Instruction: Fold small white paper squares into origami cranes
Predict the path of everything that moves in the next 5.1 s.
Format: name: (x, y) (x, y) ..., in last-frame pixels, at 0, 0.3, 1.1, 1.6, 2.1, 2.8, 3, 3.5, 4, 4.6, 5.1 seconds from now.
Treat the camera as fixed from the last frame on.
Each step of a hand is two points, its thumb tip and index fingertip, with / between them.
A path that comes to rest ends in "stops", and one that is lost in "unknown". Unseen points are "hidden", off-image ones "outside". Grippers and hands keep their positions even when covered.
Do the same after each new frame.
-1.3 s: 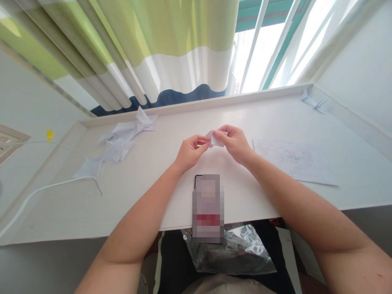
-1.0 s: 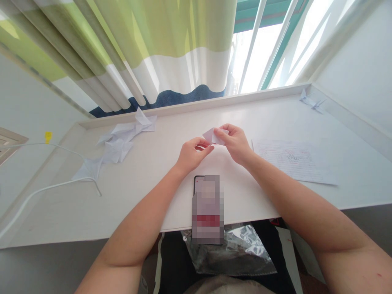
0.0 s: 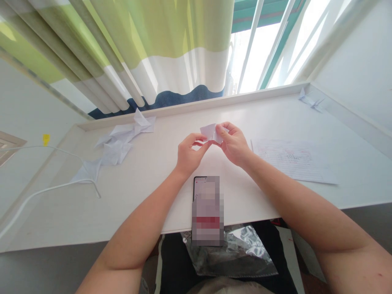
small folded white paper: (211, 133) (209, 134) (208, 137) (204, 138) (206, 138) (211, 139) (210, 141) (210, 139) (206, 142) stops
left hand: (212, 142)/(207, 141) (207, 139)/(204, 141) (210, 136)/(206, 144) (202, 133)/(194, 133) (209, 140)/(201, 137) (214, 142)/(207, 143) (214, 142)/(210, 153) (210, 138)/(208, 150) (214, 142)/(214, 150) (211, 141)/(202, 149) (210, 137)/(208, 149)
right hand: (217, 124)/(219, 130) (213, 126)/(217, 134) (208, 134)/(212, 128) (205, 139)/(207, 128) (205, 140)/(207, 131) (205, 137)/(209, 143) (206, 134)/(211, 147) (204, 135)/(211, 144) (207, 133)/(207, 145) (204, 136)/(210, 145) (206, 133)/(208, 141)

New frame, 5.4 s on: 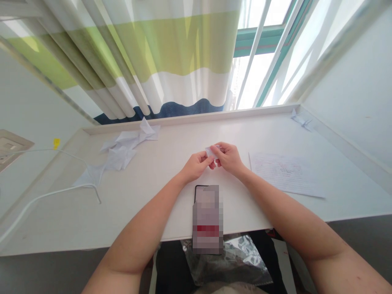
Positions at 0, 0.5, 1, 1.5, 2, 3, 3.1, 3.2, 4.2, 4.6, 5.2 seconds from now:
small folded white paper: (210, 153) (208, 154) (208, 152) (211, 155) (210, 158) (208, 160) stops
left hand: (218, 156)/(213, 163) (218, 157)/(216, 162) (213, 149)/(214, 157) (210, 148)/(208, 163) (212, 153)/(206, 166) (207, 159)/(205, 157) (206, 159)/(205, 156) (206, 159)/(205, 157) (205, 162)/(209, 162) (205, 160)/(206, 161) (204, 161)/(205, 159)
right hand: (210, 145)/(212, 154) (209, 146)/(213, 156) (210, 143)/(211, 152) (209, 147)/(213, 157) (207, 149)/(212, 155) (208, 157)/(204, 155) (208, 158)/(203, 155) (208, 158)/(203, 156) (210, 158)/(207, 160) (208, 156)/(206, 159) (210, 159)/(208, 158)

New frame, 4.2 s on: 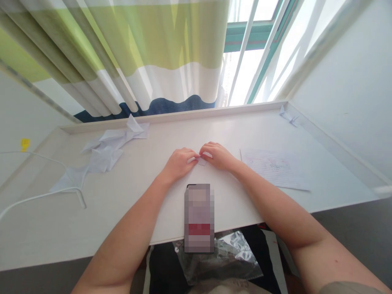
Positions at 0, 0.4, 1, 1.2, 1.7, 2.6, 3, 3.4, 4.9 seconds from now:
right hand: (203, 156)/(201, 158) (201, 155)/(199, 157) (203, 158)/(201, 156) (204, 156)/(203, 159) (203, 157)/(201, 159) (203, 156)/(202, 158) (202, 154)/(203, 157) (212, 155)/(204, 158) (209, 160)/(205, 159)

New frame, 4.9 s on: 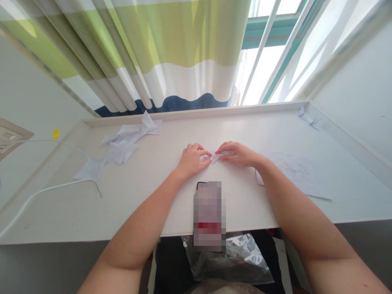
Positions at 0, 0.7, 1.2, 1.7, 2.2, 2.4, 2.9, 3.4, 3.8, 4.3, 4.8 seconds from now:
small folded white paper: (214, 158) (213, 159) (212, 159) (213, 158) (213, 156) (214, 155) (216, 154) (213, 153) (215, 153) (216, 152) (218, 150)
left hand: (209, 160)/(211, 158) (210, 160)/(212, 159) (210, 159)/(211, 161) (212, 160)/(211, 160) (212, 159)/(212, 159) (211, 157)/(213, 161) (216, 167)/(218, 157) (213, 159)/(214, 155) stops
right hand: (219, 159)/(214, 157) (215, 159)/(214, 161) (214, 158)/(215, 159) (214, 154)/(214, 156) (215, 152)/(215, 154) (215, 150)/(215, 152) (213, 147)/(217, 146) (214, 146)/(218, 145) (215, 146)/(219, 144) (213, 147)/(218, 142) (220, 140)/(221, 140)

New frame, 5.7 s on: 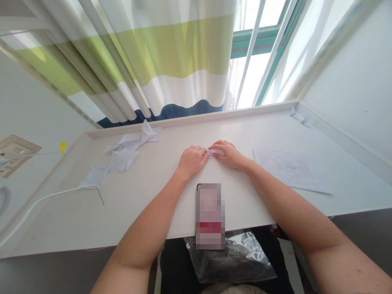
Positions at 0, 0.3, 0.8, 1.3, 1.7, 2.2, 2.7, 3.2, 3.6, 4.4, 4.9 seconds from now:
left hand: (208, 155)/(205, 155) (208, 155)/(207, 154) (209, 153)/(209, 149) (209, 156)/(206, 152) (206, 155)/(204, 153) (205, 153)/(205, 153) (204, 151)/(202, 151) (199, 153)/(201, 148) (200, 156)/(204, 152) (204, 160)/(206, 159) (204, 160)/(208, 162)
right hand: (214, 153)/(207, 151) (211, 152)/(210, 155) (213, 144)/(211, 147) (211, 151)/(210, 145) (212, 153)/(206, 150) (207, 153)/(204, 149) (210, 151)/(206, 146) (208, 156)/(203, 158) (209, 157)/(204, 157) (210, 155)/(202, 152) (210, 153)/(205, 154)

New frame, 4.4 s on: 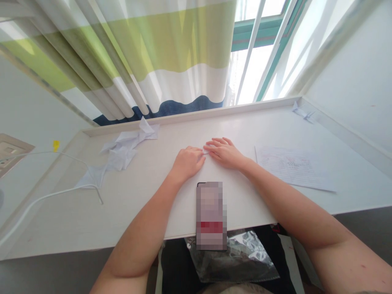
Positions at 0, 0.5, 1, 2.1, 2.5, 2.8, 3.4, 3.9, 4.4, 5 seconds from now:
small folded white paper: (206, 152) (208, 153) (210, 153) (212, 154) stops
left hand: (203, 158)/(206, 157) (204, 158)/(208, 160) (205, 160)/(210, 162) (209, 164)/(212, 161) (209, 162)/(213, 160) (207, 161)/(212, 160) (208, 158)/(211, 158) (208, 157)/(210, 156) (209, 157)/(210, 159) (209, 158)/(211, 159)
right hand: (210, 153)/(202, 150) (210, 151)/(205, 152) (209, 151)/(206, 154) (212, 151)/(210, 154) (215, 154)/(209, 153) (214, 156)/(209, 153) (212, 158)/(210, 154) (210, 162)/(209, 154) (218, 152)/(211, 151) (219, 154)/(210, 155)

